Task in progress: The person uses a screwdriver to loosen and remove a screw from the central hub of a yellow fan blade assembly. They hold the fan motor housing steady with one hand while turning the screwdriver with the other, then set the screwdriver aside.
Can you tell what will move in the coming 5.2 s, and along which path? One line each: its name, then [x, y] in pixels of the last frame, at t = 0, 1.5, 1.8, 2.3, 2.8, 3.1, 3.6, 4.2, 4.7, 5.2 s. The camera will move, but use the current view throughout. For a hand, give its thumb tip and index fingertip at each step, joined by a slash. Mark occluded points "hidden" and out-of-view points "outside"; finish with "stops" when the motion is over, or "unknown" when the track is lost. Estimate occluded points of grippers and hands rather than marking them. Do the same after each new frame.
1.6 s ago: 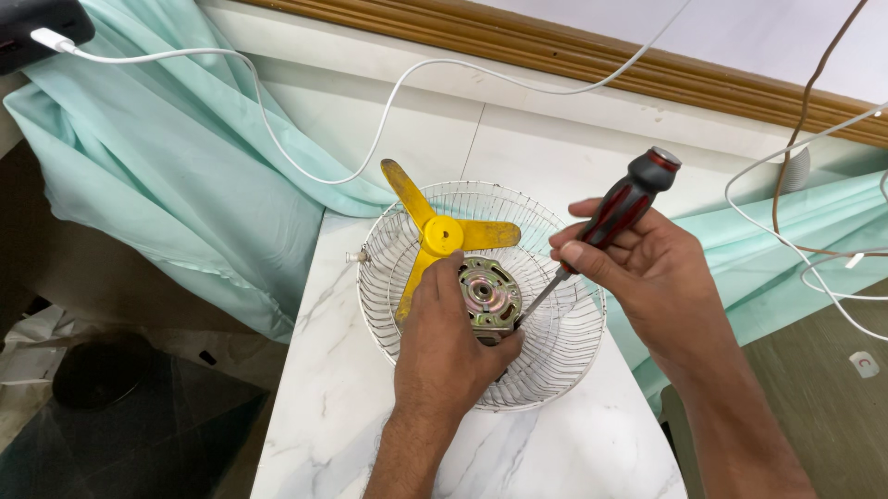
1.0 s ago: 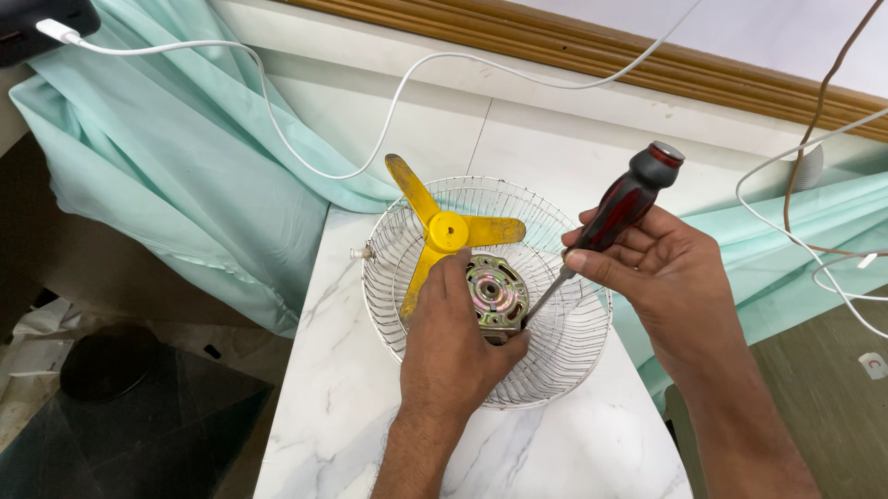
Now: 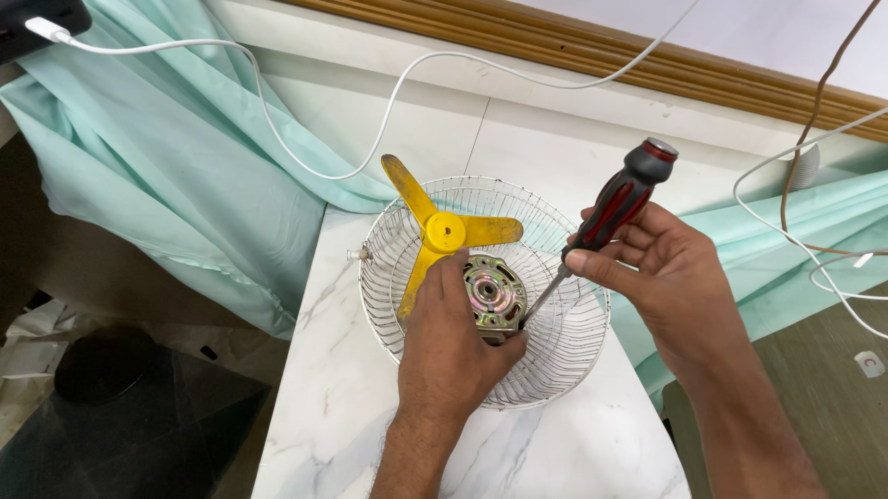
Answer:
black and red screwdriver: [606, 216] [617, 219] [621, 220] [616, 220] [611, 218] [611, 216] [649, 222] [648, 220] [617, 209] [619, 220]
right hand: [577, 262]/[587, 218] [587, 255]/[587, 211] [580, 250]/[589, 206] [585, 263]/[577, 223] [572, 256]/[584, 217] [590, 253]/[587, 210] [617, 257]/[623, 215] [618, 254]/[623, 208] [588, 260]/[585, 210] [573, 262]/[589, 222]

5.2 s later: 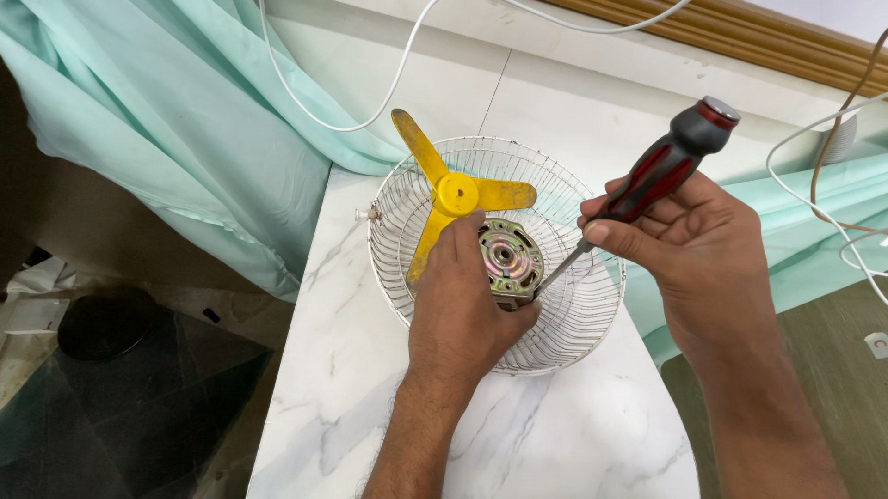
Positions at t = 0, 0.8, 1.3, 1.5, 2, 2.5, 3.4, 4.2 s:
black and red screwdriver: [647, 184] [634, 183] [639, 179] [639, 187] [639, 204] [635, 196] [649, 218] [632, 205]
left hand: [534, 310]/[478, 216] [536, 312]/[478, 218] [535, 311]/[476, 221] [533, 313]/[477, 221] [529, 317]/[480, 221] [528, 318]/[476, 223] stops
right hand: [593, 230]/[612, 188] [588, 238]/[606, 189] [605, 208]/[606, 151] [609, 217]/[604, 164] [591, 236]/[620, 201] [607, 230]/[603, 179] [637, 160]/[649, 215] [598, 241]/[599, 198]

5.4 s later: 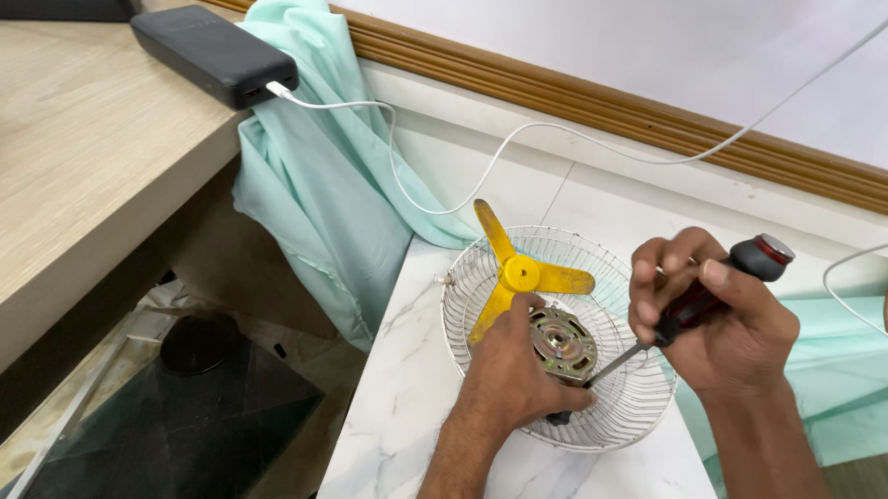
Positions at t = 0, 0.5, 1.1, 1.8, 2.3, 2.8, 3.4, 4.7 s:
black and red screwdriver: [697, 302] [680, 300] [715, 316] [688, 315] [684, 306] [708, 298] [565, 275] [705, 252]
yellow three-blade fan propeller: [522, 273] [522, 273] [522, 273] [522, 273] [522, 273] [522, 273] [509, 271] [545, 250]
left hand: [587, 404]/[535, 304] [588, 408]/[542, 308] [586, 405]/[538, 307] [576, 408]/[532, 307] [581, 397]/[525, 302] [580, 394]/[524, 300] [578, 393]/[527, 302] [573, 377]/[518, 292]
right hand: [703, 267]/[682, 279] [663, 254]/[675, 299] [747, 276]/[715, 312] [687, 247]/[692, 297] [700, 283]/[678, 272] [690, 291]/[693, 261] [550, 293]/[548, 254] [690, 259]/[711, 224]

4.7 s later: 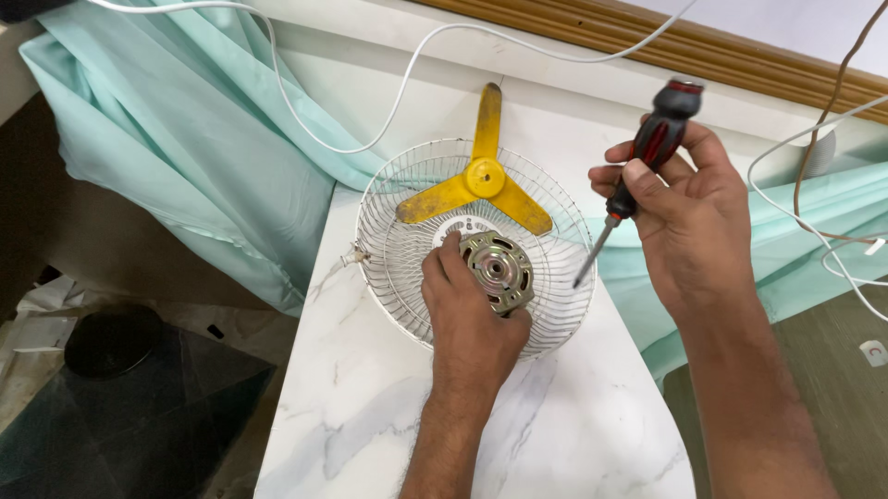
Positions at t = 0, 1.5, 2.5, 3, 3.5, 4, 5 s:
black and red screwdriver: [645, 159] [643, 224] [673, 238] [663, 265] [651, 239] [646, 234] [661, 255]
metal fan motor housing: [495, 272] [497, 271] [502, 275] [502, 281] [502, 280] [503, 281] [510, 282]
left hand: [520, 313]/[453, 232] [523, 310]/[463, 238] [525, 313]/[463, 247] [525, 316]/[462, 251] [519, 321]/[462, 247] [520, 325]/[466, 250] [529, 331]/[499, 244]
right hand: [630, 169]/[650, 127] [637, 201]/[642, 193] [704, 205]/[681, 212] [671, 224]/[677, 276] [657, 180]/[659, 236] [651, 206]/[643, 215] [672, 194]/[666, 246]

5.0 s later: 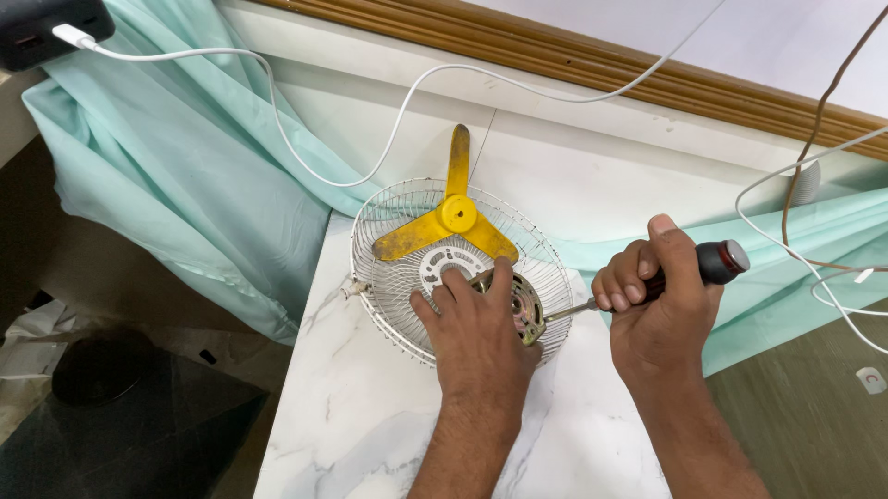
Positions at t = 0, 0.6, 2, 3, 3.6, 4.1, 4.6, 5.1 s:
black and red screwdriver: [655, 283] [635, 239] [645, 228] [597, 204] [592, 203] [601, 209] [596, 198] [608, 202]
metal fan motor housing: [508, 306] [496, 306] stops
left hand: [527, 355]/[496, 268] [530, 339]/[487, 270] [535, 312]/[460, 283] [535, 319]/[462, 289] [534, 321]/[461, 289] [533, 323]/[463, 291] [536, 326]/[461, 288] [536, 325]/[459, 284]
right hand: [663, 224]/[659, 274] [650, 229]/[634, 206] [597, 253]/[608, 211] [560, 245]/[574, 199] [551, 236]/[569, 199] [567, 239]/[578, 197] [570, 238]/[582, 198] [572, 236]/[587, 200]

